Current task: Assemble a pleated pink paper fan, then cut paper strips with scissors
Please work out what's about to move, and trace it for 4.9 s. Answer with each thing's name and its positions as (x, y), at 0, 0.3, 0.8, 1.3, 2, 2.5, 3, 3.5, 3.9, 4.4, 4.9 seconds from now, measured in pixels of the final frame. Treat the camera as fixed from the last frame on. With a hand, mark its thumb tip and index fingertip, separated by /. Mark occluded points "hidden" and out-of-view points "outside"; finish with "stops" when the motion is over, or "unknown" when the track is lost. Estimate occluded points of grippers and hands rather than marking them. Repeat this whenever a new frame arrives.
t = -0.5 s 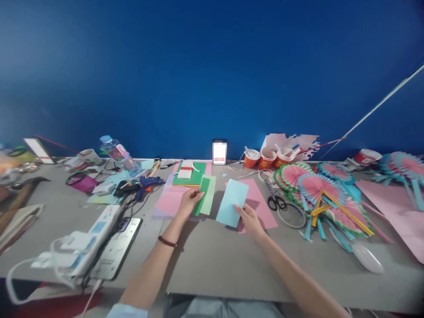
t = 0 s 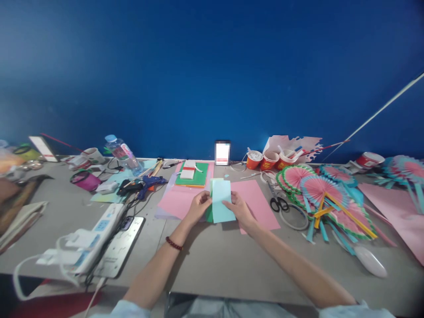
small light blue paper: (222, 200) (213, 190) (203, 183) (203, 182) (200, 175) stops
small green paper strips: (210, 208) (202, 192) (195, 182) hidden hidden hidden hidden hidden hidden hidden hidden
large lavender paper sheet: (174, 215) (174, 215) (174, 215) (174, 215) (174, 215) (199, 206) (202, 198) (199, 201) (206, 201) (234, 198) (228, 205)
left hand: (214, 199)/(211, 198) (202, 189)/(201, 188) (192, 187)/(194, 185) (196, 189)/(199, 186) (197, 189)/(198, 184) (199, 195)/(195, 184) (200, 195)/(195, 183) (197, 190)/(193, 182) unknown
right hand: (222, 201)/(224, 194) (212, 192)/(212, 191) (205, 185)/(205, 183) (205, 183)/(209, 171) (202, 175)/(206, 168) (202, 220)/(201, 210) (204, 212)/(195, 209) (209, 210)/(201, 210) (225, 210)/(214, 209) (282, 198)/(271, 194) unknown

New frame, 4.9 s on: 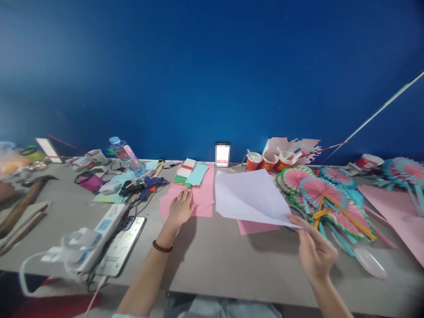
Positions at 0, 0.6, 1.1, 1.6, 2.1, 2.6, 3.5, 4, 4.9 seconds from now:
large lavender paper sheet: (228, 203) (221, 211) (220, 233) (226, 246) (236, 230) (234, 225) (238, 224) (217, 213) (210, 201)
black-handled scissors: (277, 201) (277, 201) (277, 201) (277, 201) (277, 201) (277, 201) (277, 201) (275, 196) (266, 204)
left hand: (196, 203)/(192, 192) (192, 189)/(204, 190) (199, 210)/(206, 201) (199, 216)/(207, 207) (202, 207)/(202, 211) (200, 199)/(200, 203) (242, 191)/(237, 196) (218, 179)/(210, 184) (203, 171)/(198, 176)

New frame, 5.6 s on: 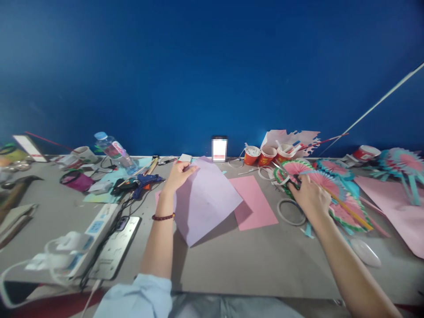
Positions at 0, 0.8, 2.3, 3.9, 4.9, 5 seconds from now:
black-handled scissors: (288, 176) (304, 159) (247, 210) hidden (247, 211) (247, 211)
right hand: (290, 183)/(298, 179) (304, 165)/(314, 157) (247, 216)/(250, 217) unknown

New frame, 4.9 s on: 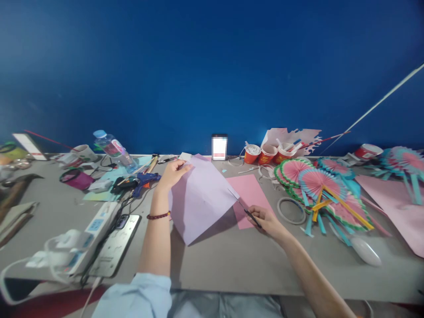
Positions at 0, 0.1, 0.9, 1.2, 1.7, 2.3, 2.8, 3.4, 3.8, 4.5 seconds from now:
left hand: (193, 166)/(191, 170) (193, 166)/(191, 170) (193, 167)/(191, 170) (193, 167)/(191, 170) (193, 166)/(192, 169) (197, 168)/(194, 172) (197, 167)/(195, 170) (200, 173)/(195, 174) stops

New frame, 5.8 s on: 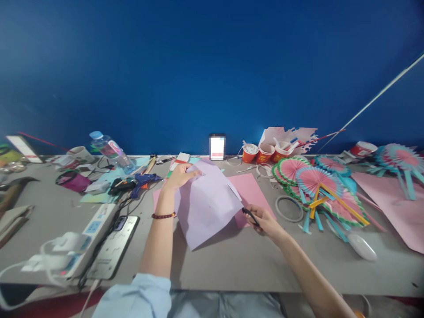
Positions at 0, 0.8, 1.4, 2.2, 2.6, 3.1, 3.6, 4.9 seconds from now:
large lavender paper sheet: (206, 202) (206, 201) (205, 208) (196, 205) (199, 206) (203, 208) stops
black-handled scissors: (244, 210) (244, 210) (243, 211) (236, 215) (237, 215) (239, 214) stops
left hand: (202, 173)/(200, 173) (202, 167)/(199, 166) (237, 226)/(250, 235) (207, 215)/(207, 214) unknown
right hand: (242, 212)/(247, 216) (242, 211)/(247, 216) (241, 212)/(246, 217) (237, 218)/(239, 224) (236, 218)/(237, 225) (236, 216)/(235, 220) (235, 214)/(236, 220) (235, 214)/(241, 222)

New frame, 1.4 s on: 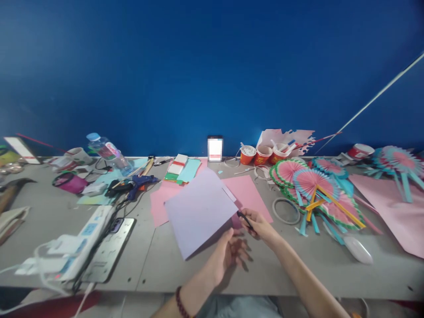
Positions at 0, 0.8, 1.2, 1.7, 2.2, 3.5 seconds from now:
large lavender paper sheet: (201, 210) (193, 207) (196, 208) (199, 210) stops
left hand: (233, 229)/(245, 238) (203, 217)/(203, 216) unknown
right hand: (237, 215)/(242, 219) (233, 221)/(235, 227) (232, 221)/(233, 227) (232, 218)/(231, 223) (231, 217)/(233, 222) (230, 217)/(237, 224)

